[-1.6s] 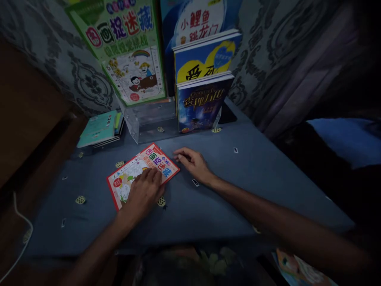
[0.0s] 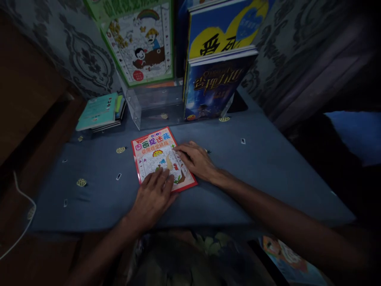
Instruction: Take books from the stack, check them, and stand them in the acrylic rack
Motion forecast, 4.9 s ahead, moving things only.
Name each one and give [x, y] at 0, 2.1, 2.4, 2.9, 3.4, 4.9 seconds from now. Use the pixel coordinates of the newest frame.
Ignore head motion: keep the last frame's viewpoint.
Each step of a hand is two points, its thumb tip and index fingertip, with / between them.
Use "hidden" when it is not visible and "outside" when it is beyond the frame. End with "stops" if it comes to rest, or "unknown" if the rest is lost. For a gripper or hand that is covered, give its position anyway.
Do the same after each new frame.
red picture puzzle book: [162, 161] [155, 146] [147, 108] outside outside [130, 16]
left hand: [176, 192]/[175, 178] [131, 157]/[134, 148] [118, 121]/[123, 122] [97, 30]/outside unknown
right hand: [178, 152]/[170, 152] [182, 152]/[180, 134] [170, 104]/[166, 95] outside outside outside

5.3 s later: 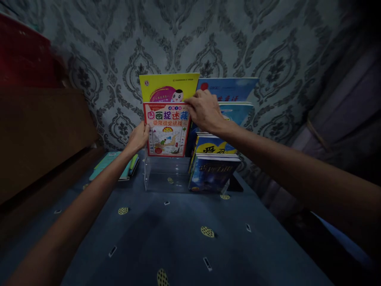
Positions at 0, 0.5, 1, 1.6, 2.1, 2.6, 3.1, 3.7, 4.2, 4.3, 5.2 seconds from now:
teal and white Journey to the West book: [107, 165] [107, 165] [107, 165] [107, 165] [111, 165] [107, 169] [101, 211] [106, 224] [110, 238] [113, 240] outside
left hand: [149, 125]/[150, 128] [149, 126]/[151, 125] [150, 126]/[149, 123] [144, 128]/[142, 122] [130, 180]/[125, 166] [118, 177]/[122, 171] [109, 232]/[119, 215] unknown
right hand: [186, 105]/[183, 106] [187, 106]/[183, 106] [189, 108]/[183, 104] [188, 113]/[183, 104] [170, 175]/[155, 169] [163, 250]/[153, 247] [164, 263]/[153, 259] [159, 262]/[160, 262] [161, 267]/[160, 267] [162, 263]/[156, 262] [145, 257]/[142, 228]

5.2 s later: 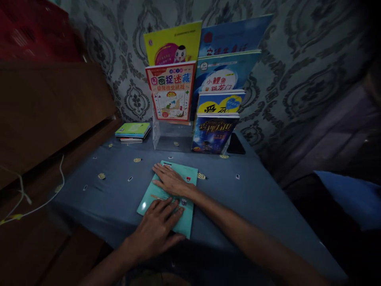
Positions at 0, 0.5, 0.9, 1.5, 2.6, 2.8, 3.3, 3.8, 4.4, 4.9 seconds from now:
teal and white Journey to the West book: [171, 196] [168, 192] [160, 179] [160, 179] [162, 184] [167, 190] [170, 188] [173, 185] [170, 188] [175, 189]
left hand: [183, 235]/[184, 209] [189, 251]/[184, 208] [161, 196]/[155, 185] [174, 200]/[179, 190] [159, 170]/[156, 166] [162, 173]/[155, 172] [189, 169]/[187, 168] [190, 162]/[186, 166] [194, 184]/[190, 179] [193, 176]/[188, 181]
right hand: [153, 181]/[152, 168] [188, 176]/[186, 166] [193, 171]/[188, 174] [190, 173]/[184, 171] [198, 168]/[191, 165] [200, 167]/[193, 165] [202, 165]/[195, 164] [202, 164]/[193, 165] [204, 165]/[197, 166] [209, 164]/[200, 160]

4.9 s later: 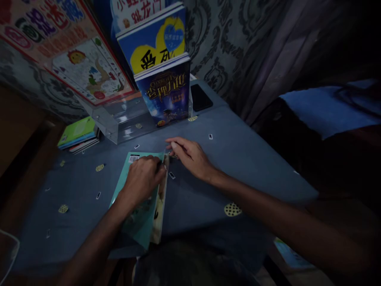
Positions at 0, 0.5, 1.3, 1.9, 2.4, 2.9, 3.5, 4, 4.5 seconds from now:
teal and white Journey to the West book: [142, 195] [137, 193] [129, 175] [128, 176] [128, 177] [127, 179] [124, 185] [125, 189] [132, 205]
left hand: [161, 164]/[159, 171] [145, 238]/[154, 199] [139, 207]/[144, 196] [138, 207]/[145, 197] [142, 212]/[150, 201] [115, 221]/[120, 209] [122, 227]/[119, 208] [122, 234]/[120, 215] [119, 251]/[122, 237]
right hand: [171, 144]/[161, 141] [160, 158]/[153, 157] [145, 181]/[139, 170] [147, 191]/[138, 170] [152, 201]/[137, 169] [153, 201]/[138, 171] [155, 201]/[140, 195] [161, 221]/[145, 211] [169, 235]/[149, 232]

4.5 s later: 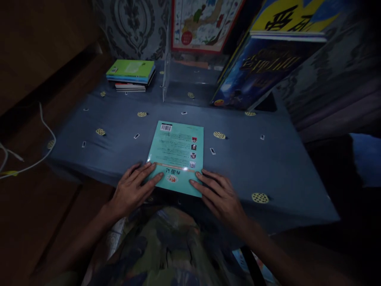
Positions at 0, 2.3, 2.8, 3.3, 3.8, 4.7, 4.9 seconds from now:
teal and white Journey to the West book: [177, 155] [187, 100] [189, 98] [187, 96] [189, 88] outside outside
right hand: [201, 191]/[189, 181] [211, 112]/[204, 108] [210, 112]/[204, 109] [210, 103]/[200, 103] [213, 94]/[202, 92] outside outside

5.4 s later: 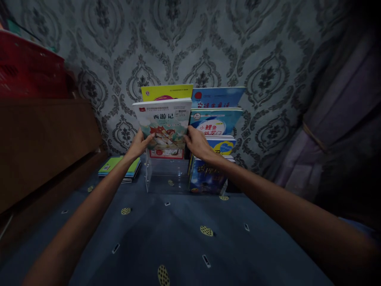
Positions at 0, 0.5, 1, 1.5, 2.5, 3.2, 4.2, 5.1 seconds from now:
teal and white Journey to the West book: [165, 126] [167, 130] [169, 129] [170, 131] [167, 137] stops
left hand: [155, 133]/[152, 127] [156, 134]/[149, 129] [158, 123]/[153, 100] [156, 113]/[157, 102] [148, 126]/[146, 114] [148, 132]/[148, 129] [149, 132]/[149, 130] [148, 131]/[149, 133]
right hand: [184, 136]/[182, 134] [190, 120]/[191, 95] [191, 118]/[184, 102] [193, 111]/[186, 105] [184, 116]/[178, 117] [176, 155]/[184, 139] [174, 161]/[183, 150] [175, 155]/[183, 145]

